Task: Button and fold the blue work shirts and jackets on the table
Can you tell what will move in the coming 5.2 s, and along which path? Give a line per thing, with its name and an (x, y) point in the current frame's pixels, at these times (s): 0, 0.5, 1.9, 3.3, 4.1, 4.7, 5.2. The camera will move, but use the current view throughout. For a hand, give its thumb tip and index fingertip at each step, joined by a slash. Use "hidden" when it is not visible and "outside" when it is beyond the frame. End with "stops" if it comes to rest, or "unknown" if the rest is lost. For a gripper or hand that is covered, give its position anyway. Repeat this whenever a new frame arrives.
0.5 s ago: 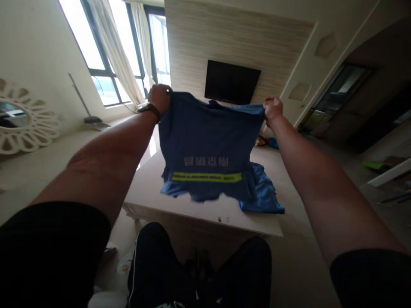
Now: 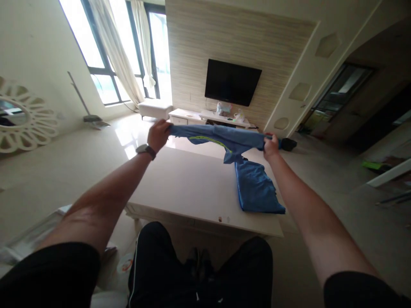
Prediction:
light blue work shirt: (217, 139) (204, 189) (205, 194) (204, 197) (204, 199) (203, 204) (202, 205)
left hand: (170, 129)/(172, 128) (172, 228)/(177, 216) (207, 229)/(203, 235) (206, 229)/(206, 226) (203, 230)/(208, 233) (206, 228)/(205, 227) (206, 227)/(210, 226)
right hand: (264, 136)/(264, 133) (234, 223)/(233, 217) (209, 229)/(206, 233) (208, 227)/(209, 227) (212, 223)/(212, 224) (214, 222)/(214, 222) (212, 227)/(212, 224)

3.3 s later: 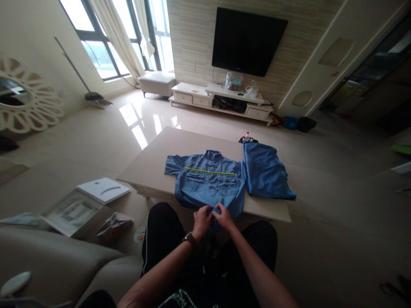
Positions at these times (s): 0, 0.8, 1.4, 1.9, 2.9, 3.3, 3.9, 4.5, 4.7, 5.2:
light blue work shirt: (210, 181) (210, 184) (209, 188) (208, 190) (211, 197) (211, 197) (213, 207) (223, 214) (221, 219) (218, 225)
left hand: (212, 213)/(212, 209) (209, 213)/(214, 216) (212, 211)/(211, 210) (213, 210)/(216, 210) (206, 216)/(208, 217) (216, 210)/(213, 209) (216, 212)/(216, 217) (217, 203)/(220, 201) (218, 204)/(224, 201) (219, 205)/(227, 203)
right hand: (214, 211)/(215, 211) (218, 207)/(218, 208) (220, 208)/(221, 207) (218, 211)/(218, 208) (218, 210)/(222, 212) (215, 199)/(219, 204) (221, 197)/(226, 204) (246, 198)/(248, 205) (232, 209)/(237, 207) (226, 205)/(223, 208)

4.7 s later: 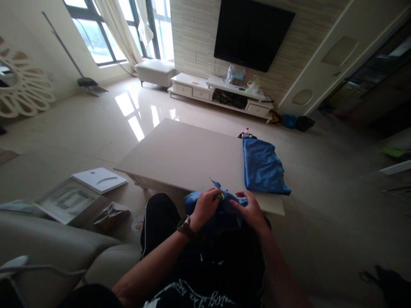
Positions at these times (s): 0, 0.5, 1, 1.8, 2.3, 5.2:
light blue work shirt: (220, 210) (216, 215) (217, 214) (219, 212) (222, 206) (215, 108)
left hand: (217, 196)/(223, 193) (218, 196)/(226, 195) (218, 197)/(223, 197) (218, 196)/(218, 201) (203, 186)/(203, 190) unknown
right hand: (231, 200)/(235, 199) (225, 196)/(222, 199) (223, 195)/(222, 198) (223, 195)/(222, 197) (241, 187)/(242, 189) (314, 145)/(317, 140)

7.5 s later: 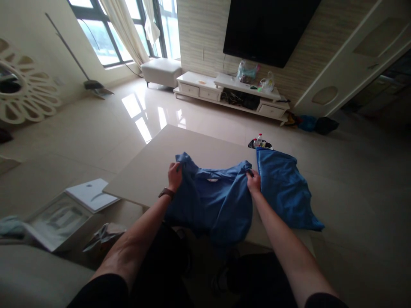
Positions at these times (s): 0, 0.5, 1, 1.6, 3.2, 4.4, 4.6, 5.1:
light blue work shirt: (211, 198) (212, 203) (214, 166) (213, 169) (232, 213) (242, 105) (260, 125) (224, 192)
left hand: (182, 167)/(184, 164) (194, 198)/(190, 190) (200, 140)/(189, 129) (184, 195)/(186, 183) (158, 178)/(150, 184) unknown
right hand: (244, 173)/(243, 172) (227, 208)/(230, 201) (243, 150)/(244, 147) (237, 201)/(236, 190) (296, 191)/(290, 190) outside outside/(394, 113) (273, 226)/(272, 224)

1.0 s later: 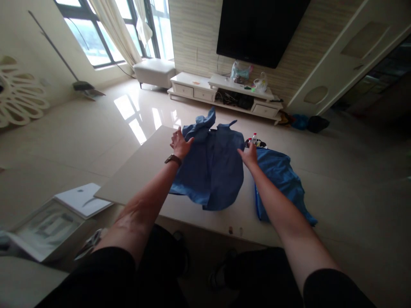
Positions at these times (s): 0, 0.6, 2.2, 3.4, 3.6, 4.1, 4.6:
light blue work shirt: (209, 167) (208, 169) (226, 213) (231, 106) (249, 126) (219, 192) (220, 190)
left hand: (194, 141)/(182, 130) (179, 197)/(182, 185) (149, 181)/(141, 188) unknown
right hand: (237, 150)/(239, 147) (233, 200)/(232, 190) (287, 189)/(282, 189) outside outside/(375, 112) (268, 224)/(267, 222) (254, 220)/(248, 210)

